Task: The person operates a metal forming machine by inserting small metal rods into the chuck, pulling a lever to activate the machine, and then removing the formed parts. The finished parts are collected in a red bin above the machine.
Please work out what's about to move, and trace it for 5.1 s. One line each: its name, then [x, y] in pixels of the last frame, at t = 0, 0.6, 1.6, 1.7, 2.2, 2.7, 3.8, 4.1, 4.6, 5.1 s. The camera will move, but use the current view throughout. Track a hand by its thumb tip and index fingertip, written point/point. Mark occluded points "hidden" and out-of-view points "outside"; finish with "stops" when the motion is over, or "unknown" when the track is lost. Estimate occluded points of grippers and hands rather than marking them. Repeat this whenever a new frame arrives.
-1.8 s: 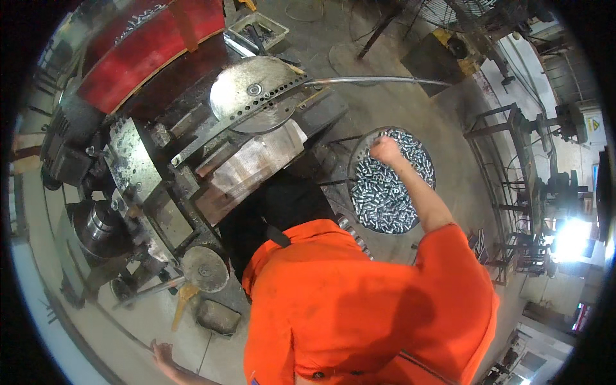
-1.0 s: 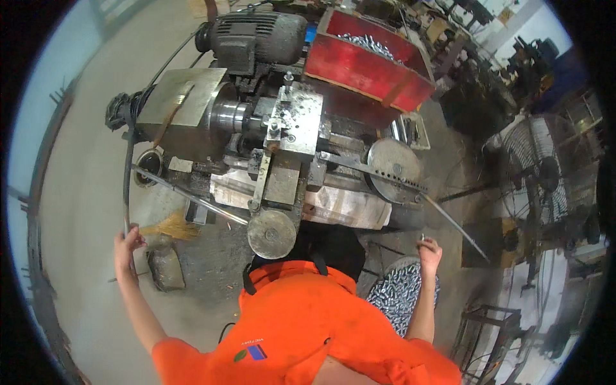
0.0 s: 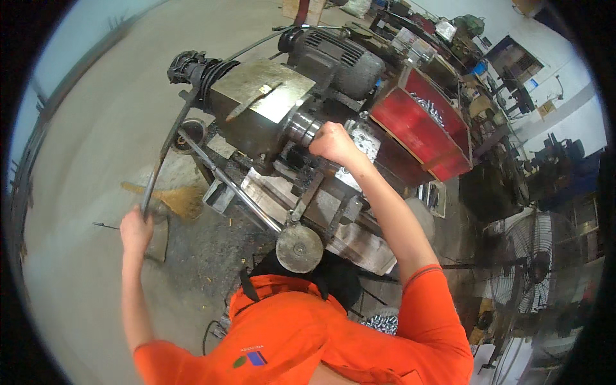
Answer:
small metal rod: [323, 138] [326, 138] [311, 140] [311, 140] [311, 140] [311, 140] [311, 140] [312, 138] hidden hidden
long curved steel clamp lever: [154, 178] [125, 146] [125, 174] [125, 174] [125, 174] [125, 174] [125, 174] [137, 156] [150, 175] [161, 139]
steel feed lever with large disc: [450, 291] [450, 291] [405, 297] [402, 296] [395, 294] [427, 281] [452, 288] stops
left hand: [147, 215]/[140, 214] [118, 160]/[112, 153] [179, 253]/[178, 252] [184, 258]/[182, 257] [194, 249]/[192, 245] [188, 215]/[184, 214] [215, 204]/[206, 196] [143, 162]/[138, 157] [148, 212]/[137, 212] [152, 177]/[152, 176]
right hand: [317, 145]/[319, 144] [329, 161]/[327, 146] [397, 328]/[403, 325] [390, 330]/[395, 326] [369, 331]/[371, 326] [432, 305]/[441, 300] [410, 223]/[413, 209] [322, 159]/[321, 148] [319, 150]/[322, 144] [435, 211]/[441, 190]

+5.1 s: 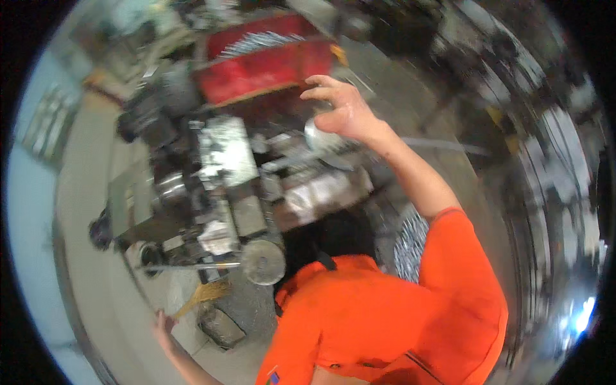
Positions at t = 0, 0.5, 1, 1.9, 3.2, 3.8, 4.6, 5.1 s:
small metal rod: hidden hidden hidden [327, 195] [242, 216] [196, 173] [199, 174] [196, 180]
long curved steel clamp lever: [138, 289] [130, 293] [144, 299] [168, 342] [168, 342] [164, 328] [138, 328] [144, 328]
left hand: [160, 313]/[161, 311] [150, 317]/[150, 315] [163, 317]/[164, 315] [194, 266]/[184, 259] [231, 233]/[231, 231] [190, 344]/[186, 347] [148, 349]/[144, 347] [213, 277]/[205, 276]
right hand: [324, 118]/[309, 95] [423, 217]/[424, 216] [421, 217]/[425, 211] [352, 215]/[331, 205] [263, 231]/[243, 226] [208, 184]/[199, 183] [204, 188]/[200, 183] [333, 166]/[321, 152]

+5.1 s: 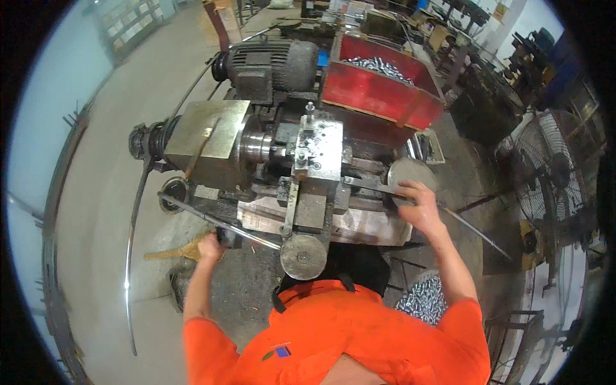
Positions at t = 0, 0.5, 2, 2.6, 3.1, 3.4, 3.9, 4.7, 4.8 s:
long curved steel clamp lever: [131, 245] [131, 245] [131, 245] [131, 245] [131, 245] [131, 245] [155, 239] [138, 216] [141, 210]
left hand: [224, 241]/[216, 235] [193, 233]/[190, 232] [193, 201]/[198, 206] [227, 232]/[218, 235] [225, 237]/[215, 236] [171, 225]/[166, 219] [158, 264]/[154, 274] [144, 245]/[148, 239] [145, 241]/[150, 235]
right hand: [404, 208]/[400, 192] [472, 241]/[476, 235] [471, 241]/[481, 229] [407, 274]/[410, 263] [422, 230]/[422, 217] [308, 171]/[303, 155] [276, 164]/[277, 156] [451, 241]/[452, 231] [443, 271]/[445, 269]

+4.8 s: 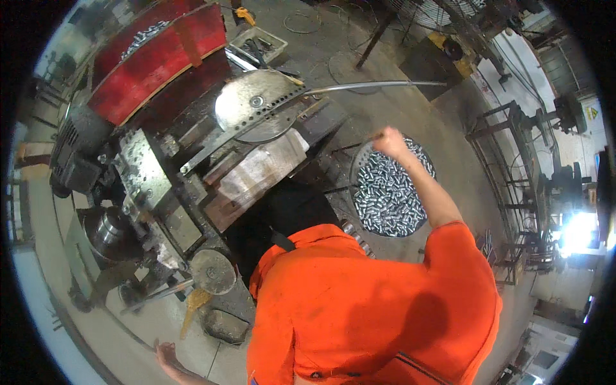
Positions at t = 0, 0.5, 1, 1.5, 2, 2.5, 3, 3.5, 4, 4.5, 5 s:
small metal rod: hidden hidden hidden [213, 198] [205, 234] [142, 220] [127, 193] [129, 197] stops
long curved steel clamp lever: [130, 331] [133, 333] [133, 330] [159, 382] [159, 382] [159, 382] [154, 346] [150, 357] stops
steel feed lever with large disc: [377, 85] [377, 85] [377, 85] [377, 85] [377, 85] [377, 85] [377, 85] [377, 85] [377, 85] [377, 87] [358, 128]
left hand: [155, 343]/[154, 335] [155, 343]/[160, 340] [160, 338]/[160, 337] [174, 242]/[189, 235] [207, 245]/[211, 250] [138, 295]/[141, 288] [185, 353]/[186, 359] [169, 373]/[167, 374] [153, 321]/[148, 321] [175, 292]/[170, 290] [137, 293]/[142, 291]
right hand: [375, 143]/[375, 138] [365, 160]/[368, 155] [368, 149]/[370, 147] [247, 225]/[218, 217] [231, 249]/[212, 253] [165, 230]/[148, 230] [136, 207]/[131, 205] [134, 209]/[133, 205] [158, 208]/[143, 204] [352, 94]/[345, 75] [390, 150]/[392, 143]

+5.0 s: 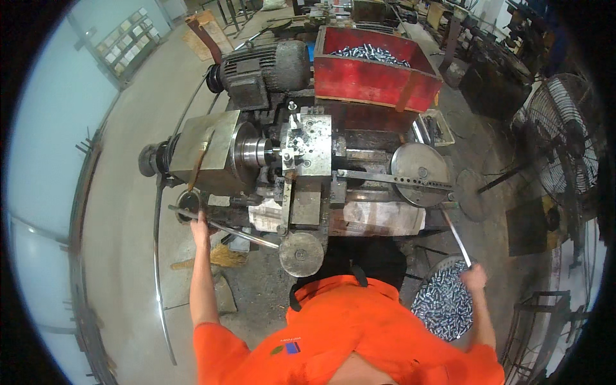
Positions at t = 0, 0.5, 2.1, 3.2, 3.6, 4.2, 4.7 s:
long curved steel clamp lever: [157, 255] [157, 255] [157, 255] [171, 239] [171, 229] [160, 224] [160, 231]
steel feed lever with large disc: [459, 241] [432, 249] [496, 222] stops
left hand: [200, 209]/[203, 212] [199, 209]/[202, 210] [241, 244]/[233, 242] [181, 269]/[175, 274] [185, 259]/[184, 258] [171, 250]/[172, 250] [171, 254]/[171, 257]
right hand: [467, 273]/[471, 268] [424, 295]/[424, 288] [416, 197]/[414, 178] [274, 165]/[274, 159] [341, 90]/[337, 69] [469, 260]/[471, 256] [445, 272]/[450, 268]

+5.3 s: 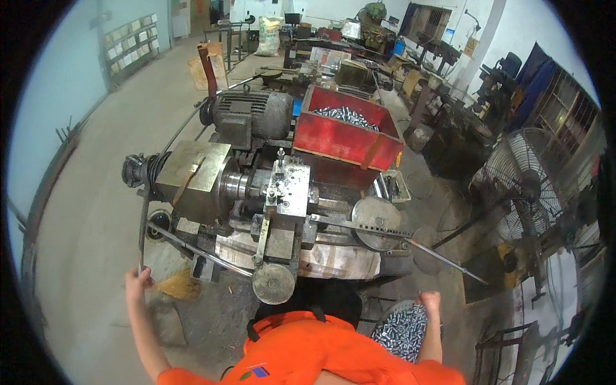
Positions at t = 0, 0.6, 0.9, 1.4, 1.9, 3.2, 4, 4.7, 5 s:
small metal rod: [419, 301] [293, 199] [260, 187] [253, 186] [260, 188] [253, 191] stops
long curved steel clamp lever: [141, 241] [142, 242] [142, 245] [141, 255] [110, 252] [120, 266] stops
steel feed lever with large disc: [448, 261] [448, 261] [448, 261] [448, 261] [448, 261] [420, 274] [395, 286] [445, 258] [445, 258]
short steel lever with small disc: [199, 252] [199, 252] [199, 252] [199, 252] [199, 252] [196, 252] [186, 255] [190, 259] [190, 259]
left hand: [148, 268]/[147, 270] [147, 270]/[148, 272] [149, 270]/[150, 272] [151, 294]/[137, 287] [100, 282]/[98, 280] [162, 234]/[165, 241] [168, 236]/[169, 242] [190, 264]/[182, 265] [206, 270]/[198, 275]
right hand: [419, 295]/[419, 293] [307, 219]/[294, 208] [266, 202]/[265, 197] [257, 197]/[254, 194] [259, 203]/[255, 197] [427, 295]/[432, 290] [397, 318]/[399, 312] [397, 293]/[409, 275] [379, 299]/[382, 290]

